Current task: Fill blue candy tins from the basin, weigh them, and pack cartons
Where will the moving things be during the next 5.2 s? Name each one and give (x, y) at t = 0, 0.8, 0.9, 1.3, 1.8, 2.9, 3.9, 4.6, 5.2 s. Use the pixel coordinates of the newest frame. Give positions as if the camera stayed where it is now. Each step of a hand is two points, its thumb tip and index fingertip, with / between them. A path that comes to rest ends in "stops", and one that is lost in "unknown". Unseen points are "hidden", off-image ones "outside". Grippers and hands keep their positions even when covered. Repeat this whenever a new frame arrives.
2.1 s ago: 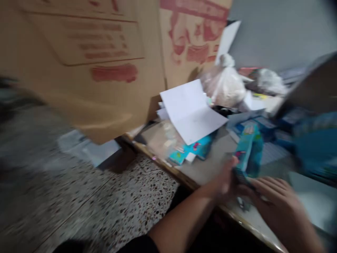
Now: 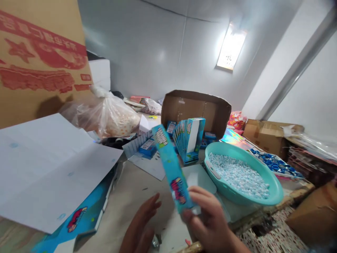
teal open carton tray: (173, 169) (194, 135) (194, 135) (195, 137) (196, 136) (197, 132) (196, 135) stops
fanned stack of teal cartons: (189, 139) (184, 135) (184, 136) (186, 140) (185, 137) (184, 137) (182, 138) stops
left hand: (156, 223)/(156, 200) (186, 124)/(188, 116) (185, 119)/(188, 115) (204, 119)/(200, 117) (175, 147)/(162, 136) (186, 152)/(181, 144) (177, 148)/(174, 137) (183, 148)/(183, 136) (189, 149)/(183, 137)
right hand: (185, 211)/(179, 210) (187, 155)/(186, 154) (185, 156)/(184, 155) (184, 155)/(184, 155) (187, 156)/(187, 157) (187, 156)/(187, 154) (187, 158)/(185, 154) (186, 158)/(184, 153) (186, 158)/(185, 157)

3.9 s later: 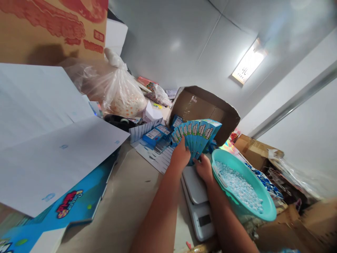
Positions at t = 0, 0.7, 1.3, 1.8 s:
teal open carton tray: (209, 138) (208, 136) (209, 137) (217, 131)
fanned stack of teal cartons: (194, 137) (193, 135) (196, 135) (208, 126)
left hand: (187, 146)/(185, 134) (194, 148)/(196, 135) (201, 150)/(197, 136) unknown

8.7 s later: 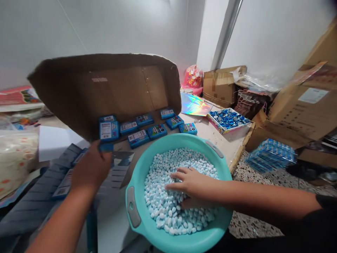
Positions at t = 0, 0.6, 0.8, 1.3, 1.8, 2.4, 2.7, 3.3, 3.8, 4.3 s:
blue candy tin: (105, 150) (151, 169) (145, 172) (150, 173) (155, 167) (177, 187) (151, 170) (166, 171) (171, 173) (174, 171)
left hand: (109, 150)/(103, 143) (165, 169)/(152, 160) (159, 171)/(143, 163) (145, 177)/(132, 169) (163, 177)/(149, 164) (183, 195)/(176, 171) (157, 178)/(136, 158) (165, 183)/(161, 163) (166, 186)/(168, 166) (167, 183)/(167, 166)
right hand: (181, 211)/(166, 191) (172, 184)/(168, 179) (169, 180)/(165, 171) (170, 181)/(166, 170) (166, 180)/(167, 183) (173, 168)/(169, 164) (170, 162)/(169, 165) (188, 144)/(188, 145) (186, 133)/(186, 133) (182, 136)/(183, 138)

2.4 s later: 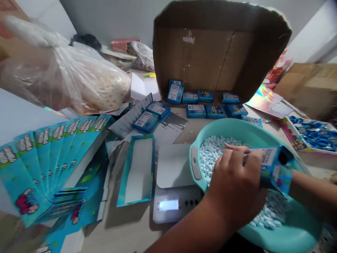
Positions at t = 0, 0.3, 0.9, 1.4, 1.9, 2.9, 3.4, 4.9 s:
blue candy tin: (271, 169) (235, 139) (240, 149) (243, 153) (243, 154) (242, 154) (242, 154) (241, 150)
left hand: (262, 181)/(265, 153) (231, 150)/(225, 120) (232, 159)/(234, 138) (231, 162)/(239, 145) (230, 160)/(234, 145) (230, 162)/(237, 148) (229, 162)/(234, 149) (236, 158)/(235, 141)
right hand: (234, 151)/(232, 145) (231, 143)/(226, 146) (273, 134)/(271, 137) (282, 121)/(278, 122) (276, 122)/(273, 125) (284, 127)/(285, 136) (283, 128)/(283, 141) (293, 129)/(278, 129)

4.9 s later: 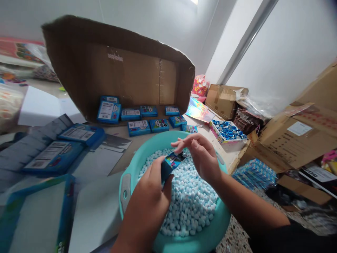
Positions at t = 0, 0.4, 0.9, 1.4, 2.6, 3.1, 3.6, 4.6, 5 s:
blue candy tin: (173, 164) (169, 163) (169, 163) (160, 157) (176, 164) (175, 166) (180, 167) (176, 167) (171, 165)
left hand: (169, 173)/(167, 156) (168, 174)/(165, 157) (169, 173)/(164, 158) (164, 167)/(152, 154) (167, 179)/(170, 159) (168, 179)/(170, 160) (169, 179)/(176, 157) (173, 177)/(176, 157) (169, 174)/(171, 154)
right hand: (193, 140)/(185, 142) (179, 152)/(176, 153) (179, 151)/(178, 151) (169, 185)/(168, 173) (188, 134)/(192, 135) (187, 138)/(190, 140) (192, 140)/(194, 146) (191, 142)/(194, 148) (188, 147)/(191, 135)

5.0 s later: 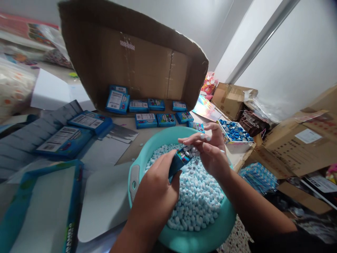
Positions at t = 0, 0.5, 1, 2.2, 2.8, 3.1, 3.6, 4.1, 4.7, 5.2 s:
turquoise basin of candies: (183, 188) (183, 188) (183, 188) (183, 188) (183, 188) (190, 182) (193, 178) (199, 177) (199, 176) (201, 190)
blue candy tin: (180, 161) (174, 161) (177, 163) (176, 159) (174, 156) (169, 155) (99, 190) (113, 194) stops
left hand: (177, 170)/(180, 150) (176, 169)/(177, 153) (174, 170)/(179, 152) (176, 167)/(172, 149) (177, 166)/(169, 148) (174, 164)/(162, 147) (101, 201)/(96, 177) (40, 221)/(32, 171) (30, 223)/(25, 211) (54, 214)/(55, 199)
right hand: (202, 144)/(205, 133) (187, 162)/(180, 149) (190, 156)/(186, 152) (193, 144)/(191, 140) (195, 148)/(183, 148) (195, 140)/(196, 130) (194, 131)/(194, 131) (191, 130)/(193, 131) (189, 128)/(192, 131) (175, 162)/(166, 152)

